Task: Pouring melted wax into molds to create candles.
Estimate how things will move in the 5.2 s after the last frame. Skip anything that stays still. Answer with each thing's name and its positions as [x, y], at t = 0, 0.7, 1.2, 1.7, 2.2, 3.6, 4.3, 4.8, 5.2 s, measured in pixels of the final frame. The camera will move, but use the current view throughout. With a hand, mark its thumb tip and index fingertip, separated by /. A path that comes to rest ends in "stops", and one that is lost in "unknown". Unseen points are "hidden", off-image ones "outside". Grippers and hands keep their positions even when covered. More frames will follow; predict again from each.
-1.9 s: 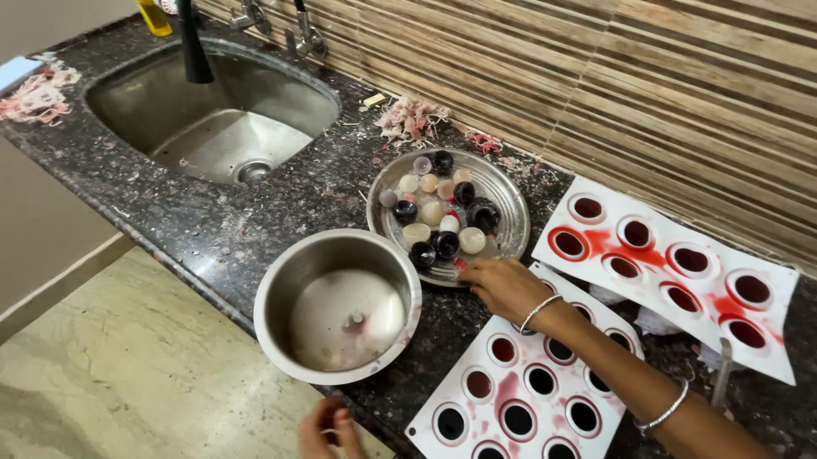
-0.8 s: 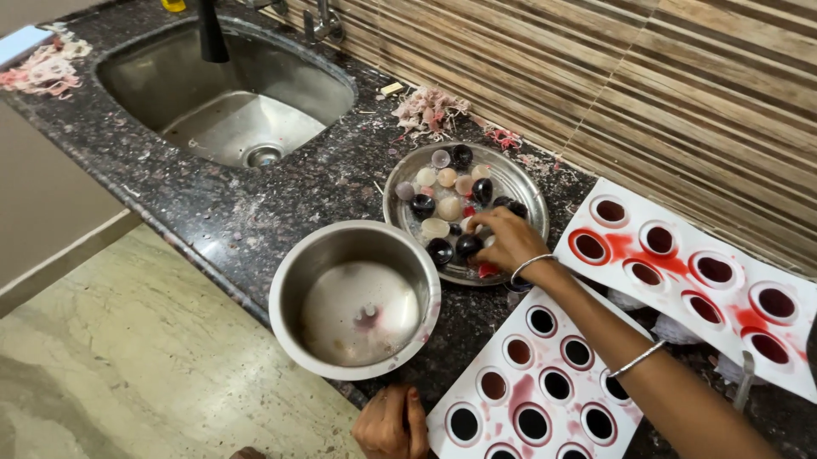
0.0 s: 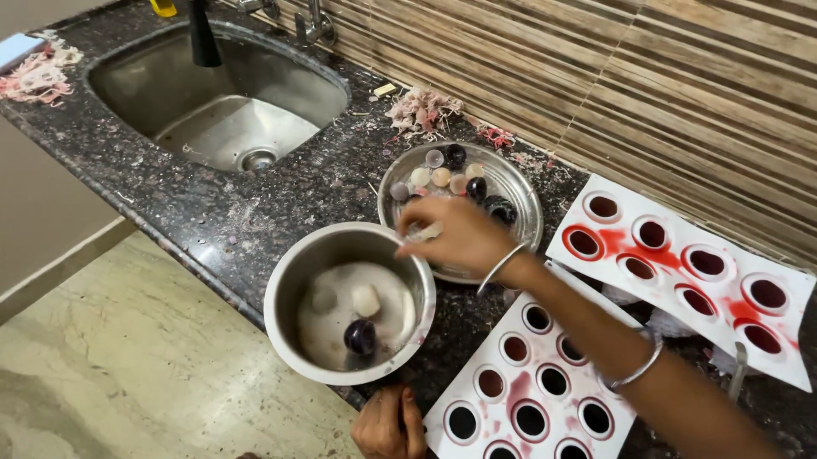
large white wax piece: [365, 301] [365, 301] [365, 301] [365, 301] [365, 301] hidden [479, 226] [483, 224] [486, 224]
small white wax piece: [323, 300] [323, 300] [323, 300] [323, 300] [323, 300] [346, 290] [507, 240] stops
large dark wax piece: [500, 213] [483, 217] [465, 219] [363, 330] stops
dark round wax piece: [476, 189] [459, 196] [441, 203] [298, 306] stops
right hand: [399, 258]/[403, 234] [478, 247]/[468, 198] [439, 226]/[440, 182] [431, 207]/[427, 181] [417, 231]/[414, 212] [358, 292]/[318, 281] [486, 231]/[472, 208] [440, 269]/[408, 246] [441, 251]/[443, 234]

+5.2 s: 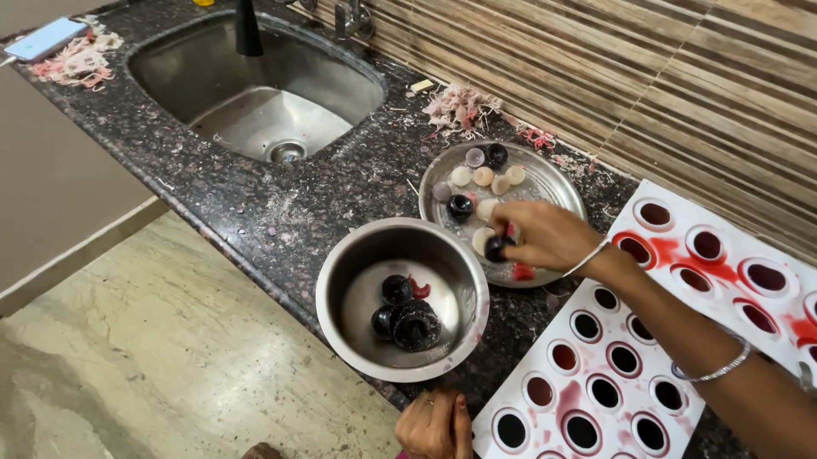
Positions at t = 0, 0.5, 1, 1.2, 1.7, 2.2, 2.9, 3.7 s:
dark round wax piece: [498, 247] [403, 284] [402, 283] [401, 282] [400, 281] [402, 284] stops
right hand: [502, 250]/[504, 233] [427, 283]/[423, 272] [423, 281]/[426, 281] [424, 282]/[426, 283] [421, 281]/[422, 284] [430, 290]/[435, 289] [510, 232]/[494, 218] [460, 212]/[439, 192]

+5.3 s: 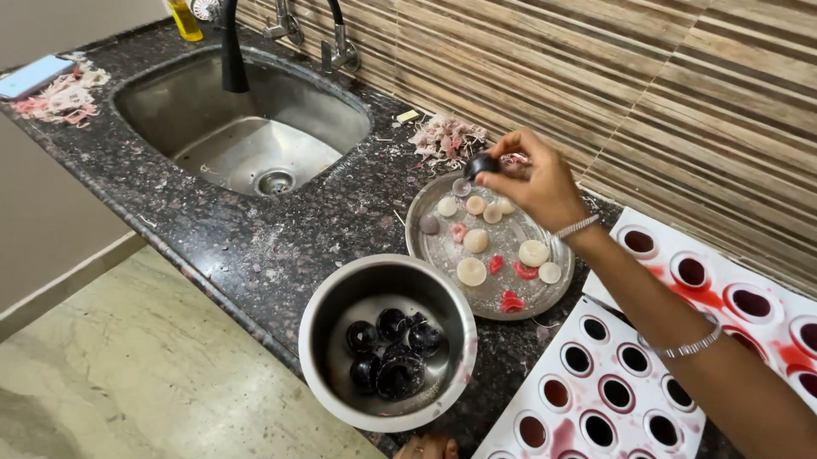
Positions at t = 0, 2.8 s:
dark round wax piece: [481, 167] [391, 315]
right hand: [481, 180]/[494, 156] [462, 190]/[461, 171]

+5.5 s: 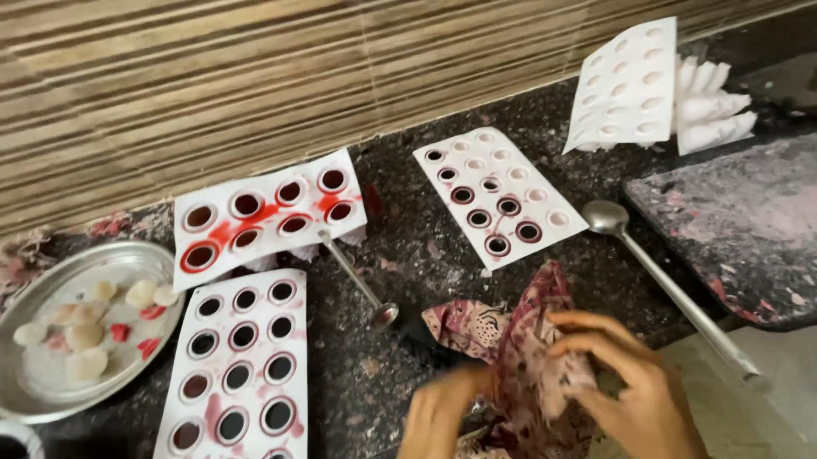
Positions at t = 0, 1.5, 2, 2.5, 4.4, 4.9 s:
pink and black patterned cloth: [517, 357] hidden hidden [492, 390] hidden [500, 375]
right hand: [570, 391]/[553, 362] [543, 224]/[520, 226] [528, 227]/[525, 225] [529, 229]/[528, 224] [429, 213]/[425, 213] [530, 237]/[519, 235]

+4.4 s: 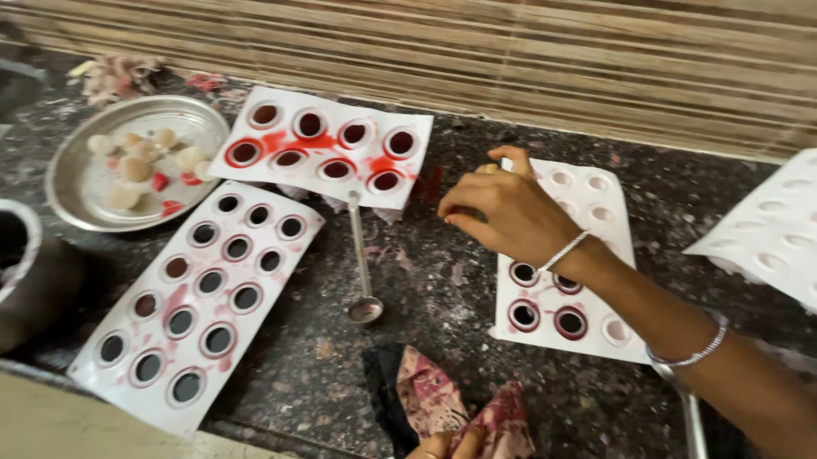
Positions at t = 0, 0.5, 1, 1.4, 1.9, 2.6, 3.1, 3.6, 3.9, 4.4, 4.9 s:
pink and black patterned cloth: hidden [446, 415] [446, 414] [448, 415] [448, 412] [442, 411] [439, 407] [438, 406] [444, 416] [467, 430] [465, 433]
right hand: [453, 221]/[451, 218] [559, 310]/[549, 299] [540, 314]/[530, 294] [547, 306]/[552, 291] [562, 288]/[571, 268] [403, 211]/[402, 194] [397, 208]/[390, 194] [423, 209]/[416, 192] [522, 266]/[521, 251] [578, 293]/[582, 281] [565, 294]/[566, 285]

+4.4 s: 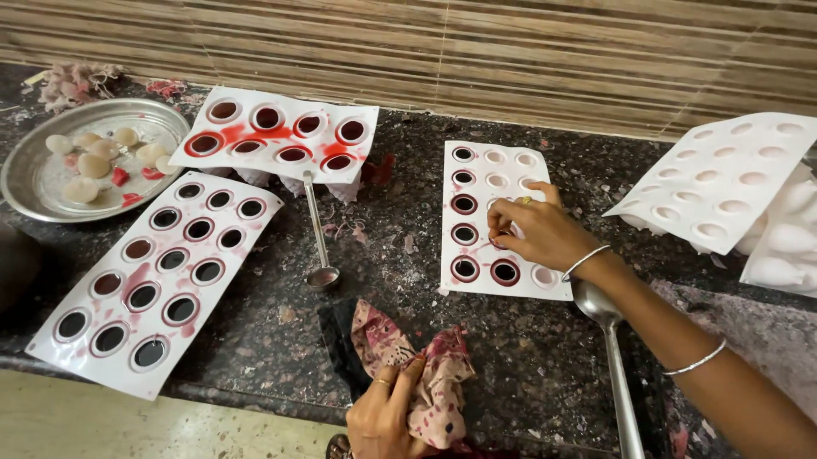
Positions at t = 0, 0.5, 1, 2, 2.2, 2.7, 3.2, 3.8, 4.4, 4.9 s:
pink and black patterned cloth: [401, 362] [399, 364] [398, 365] [402, 361] [397, 361] [390, 356] [389, 354] [388, 354] [385, 358] [381, 359]
left hand: [442, 403]/[417, 356] [438, 404]/[416, 356] [445, 403]/[414, 356] [439, 401]/[414, 354] [436, 401]/[415, 356] [407, 382]/[412, 360] [407, 385]/[411, 360] [406, 380]/[410, 361] [402, 387]/[406, 360] [398, 387]/[401, 359]
right hand: [495, 240]/[497, 230] [485, 244]/[486, 236] [497, 230]/[503, 219] [485, 192]/[483, 177] [405, 181]/[402, 166] [338, 182]/[327, 178] [340, 180]/[330, 172] [342, 199]/[341, 187] [348, 195]/[345, 192] [321, 210]/[300, 211]

